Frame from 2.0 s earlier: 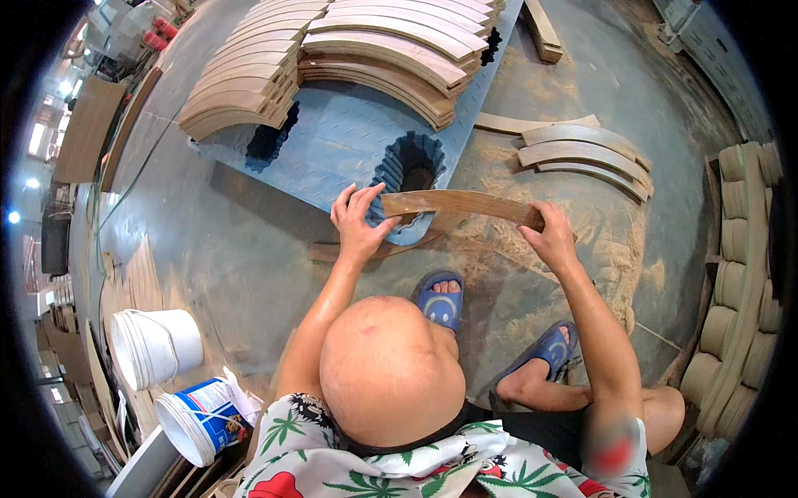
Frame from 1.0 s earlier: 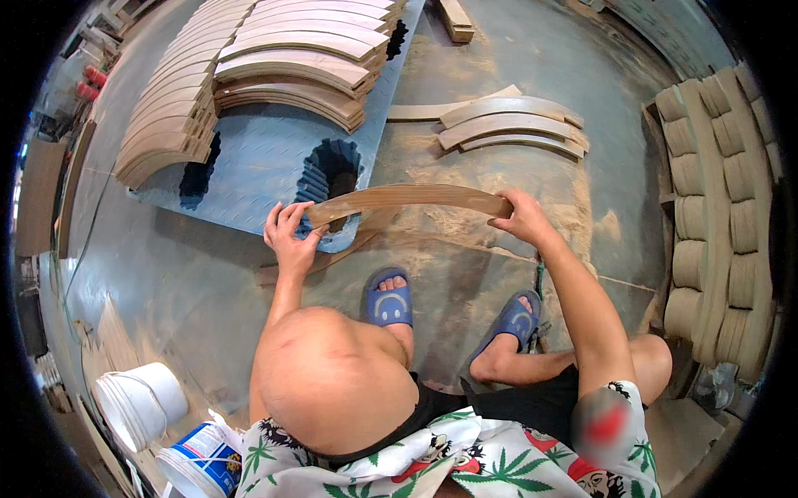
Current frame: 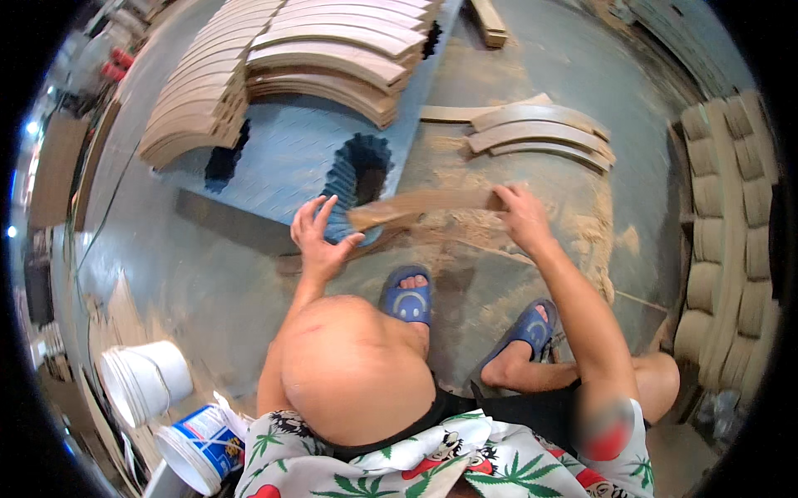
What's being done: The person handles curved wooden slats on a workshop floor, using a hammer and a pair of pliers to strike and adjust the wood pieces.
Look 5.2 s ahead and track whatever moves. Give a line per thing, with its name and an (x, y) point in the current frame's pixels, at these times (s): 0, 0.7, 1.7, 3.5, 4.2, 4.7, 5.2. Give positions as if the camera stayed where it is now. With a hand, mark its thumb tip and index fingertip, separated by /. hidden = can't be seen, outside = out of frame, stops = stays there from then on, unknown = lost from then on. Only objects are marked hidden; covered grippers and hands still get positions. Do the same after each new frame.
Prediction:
dark brown curved wooden slat: (426, 200) (483, 241) (383, 254) (400, 248) stops
pale curved wooden slat: hidden hidden hidden (549, 216) (535, 217) (512, 249) (512, 249)
wooden-handled hammer: hidden hidden hidden (544, 352) (544, 352) (544, 352) (597, 322)
left hand: (362, 237)/(336, 200) (342, 271)/(318, 252) (338, 270)/(330, 261) (492, 236)/(495, 216) (493, 269)/(490, 254) (479, 275)/(462, 265) (487, 256)/(480, 247)
right hand: (504, 213)/(497, 189) (565, 245)/(556, 225) (445, 244)/(435, 229) (535, 375)/(541, 366) (542, 385)/(547, 379) (550, 386)/(555, 381) (592, 334)/(594, 325)

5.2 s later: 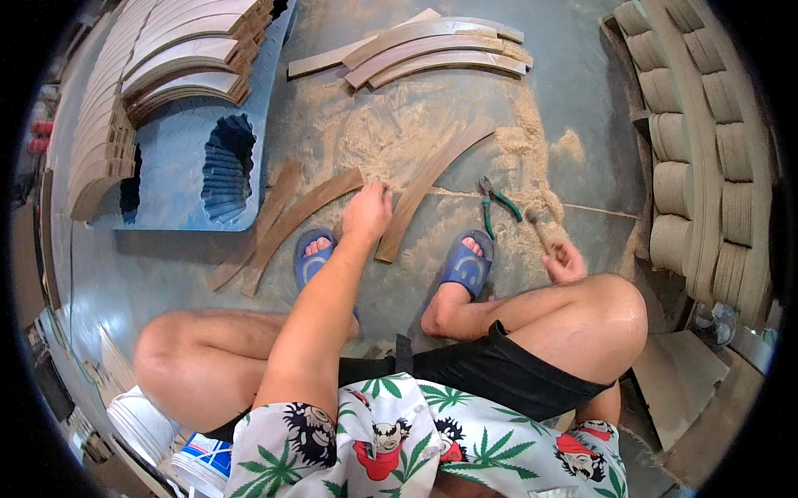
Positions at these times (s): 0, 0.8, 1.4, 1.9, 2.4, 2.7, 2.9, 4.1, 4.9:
pale curved wooden slat: (423, 182) (435, 172) (435, 174) (433, 174) (429, 178) (433, 176) stops
wooden-handled hammer: (545, 240) (528, 174) (480, 203) (439, 217) (518, 178) (471, 206) (447, 217) (438, 218) (450, 218)
left hand: (393, 196)/(386, 188) (411, 216)/(407, 185) (412, 215)/(413, 188) (406, 220)/(393, 200) stops
right hand: (544, 255)/(545, 243) (530, 203)/(528, 191) (492, 227)/(492, 203) (477, 240)/(460, 217) (526, 199)/(524, 184) (487, 235)/(480, 215) (476, 242)/(464, 222) (483, 238)/(463, 218) (475, 245)/(466, 223)

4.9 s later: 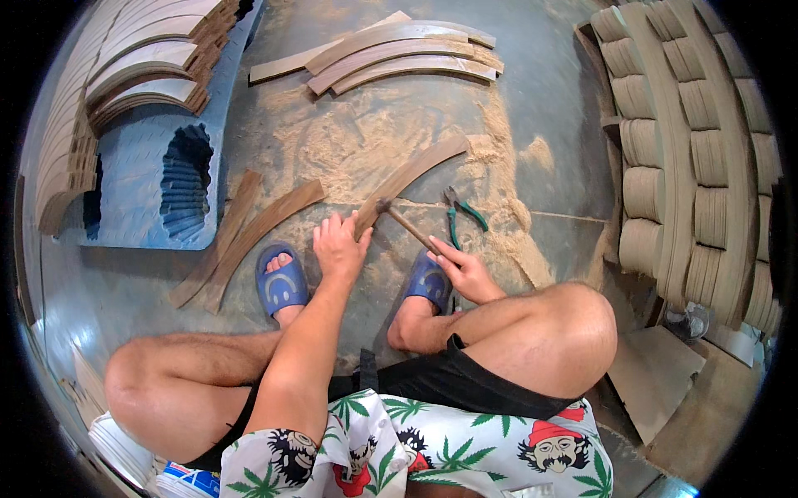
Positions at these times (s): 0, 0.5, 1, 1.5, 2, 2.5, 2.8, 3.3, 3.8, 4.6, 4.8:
pale curved wooden slat: (398, 182) (395, 181) (396, 182) (378, 133) (378, 212) (392, 214) (387, 217) (385, 221) stops
wooden-handled hammer: (413, 230) (495, 166) (468, 209) (486, 225) (510, 217) (488, 216) (476, 187) (478, 173) (430, 235) (481, 167) (476, 178)
left hand: (368, 232)/(355, 213) (366, 231)/(353, 214) (380, 218)/(363, 196) (388, 162)/(365, 156) (395, 202)/(387, 205) (415, 219)/(406, 199) (383, 234)/(391, 207) (384, 238)/(391, 212) (387, 238)/(386, 220) stops
right hand: (439, 257)/(430, 235) (506, 194)/(506, 174) (475, 240)/(475, 221) (488, 256)/(489, 240) (508, 248)/(511, 231) (490, 248)/(492, 228) (486, 217)/(485, 199) (492, 193)/(485, 182) (463, 258)/(446, 238) (499, 181)/(491, 170) (494, 197)/(484, 191)

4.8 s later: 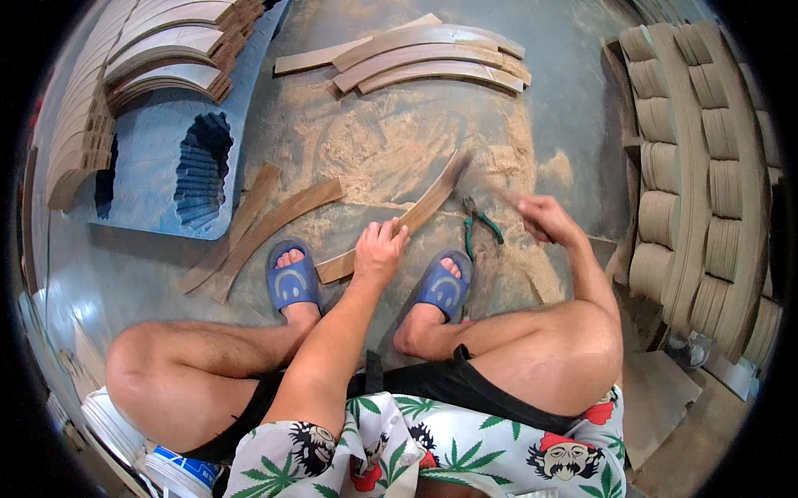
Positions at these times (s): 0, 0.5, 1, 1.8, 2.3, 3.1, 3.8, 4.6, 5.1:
wooden-handled hammer: (499, 190) (505, 176) (477, 219) (505, 179) (507, 178) (489, 220) (490, 202) (521, 188) (520, 201)
right hand: (515, 212)/(505, 204) (523, 193)/(516, 181) (501, 244)/(492, 223) (526, 197)/(518, 184) (528, 193)/(518, 184) (517, 219)/(507, 211) (504, 241)/(500, 217) (525, 230)/(527, 205) (523, 231)/(526, 211)

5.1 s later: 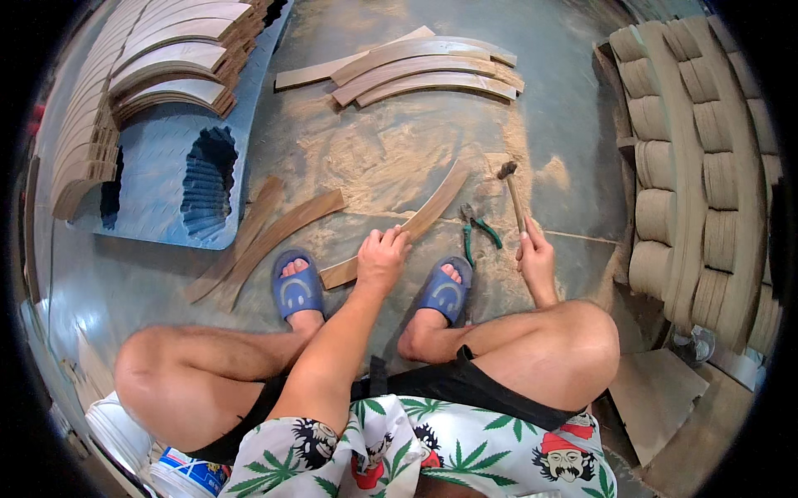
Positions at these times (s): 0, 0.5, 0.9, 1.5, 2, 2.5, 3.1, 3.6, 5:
pale curved wooden slat: (404, 233) (404, 231) (406, 231) (402, 234) (402, 234) (405, 232) (406, 231) (407, 231) (396, 218)
wooden-handled hammer: (516, 205) (495, 197) (487, 222) (525, 179) (475, 233) (455, 262) (537, 175) (490, 215) (476, 210)
left hand: (407, 248)/(408, 233) (407, 248)/(408, 234) (407, 249)/(406, 235) (405, 249)/(405, 237) (406, 247)/(405, 236) (407, 248)/(406, 237) (406, 248)/(405, 237) (409, 250)/(407, 235) (392, 242)/(391, 213)
right hand: (520, 234)/(522, 215) (511, 221)/(509, 205) (506, 252)/(501, 229) (527, 211)/(530, 192) (499, 241)/(491, 233) (486, 286)/(477, 271) (535, 209)/(538, 191) (498, 248)/(498, 233) (484, 246)/(490, 225)

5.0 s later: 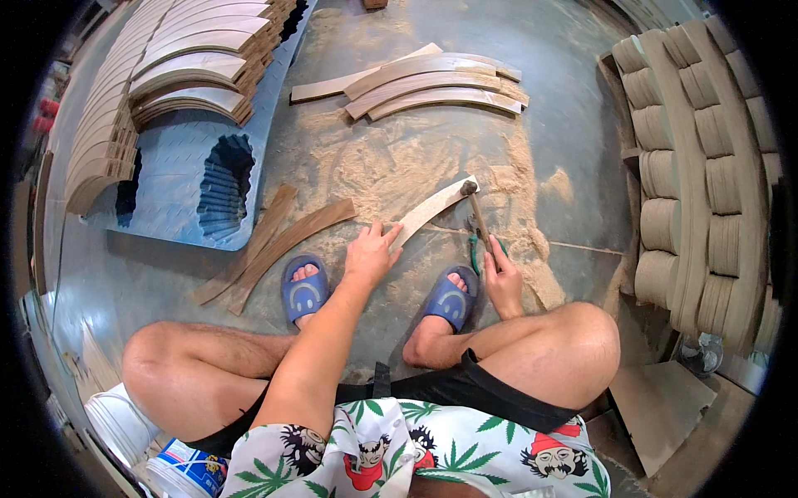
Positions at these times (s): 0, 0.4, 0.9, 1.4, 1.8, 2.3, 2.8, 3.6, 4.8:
pale curved wooden slat: (403, 229) (399, 236) (399, 234) (400, 241) (396, 243) (397, 246) (398, 245) (405, 236) (196, 101)
wooden-handled hammer: (480, 222) (474, 221) (467, 221) (454, 248) (428, 292) (432, 272) (425, 277) (470, 256) (481, 278)
left hand: (398, 252)/(398, 225) (396, 262)/(397, 240) (398, 263)/(398, 242) (373, 248)/(371, 231) (389, 249)/(407, 225) (389, 249)/(408, 229) (391, 249)/(409, 230) (417, 240)/(409, 217) (178, 98)/(176, 100)
right hand: (487, 256)/(493, 236) (485, 256)/(489, 236) (479, 254)/(481, 235) (470, 277)/(471, 257) (464, 302)/(453, 288) (462, 290)/(455, 272) (454, 294)/(445, 277) (489, 284)/(490, 267) (486, 298)/(488, 285)

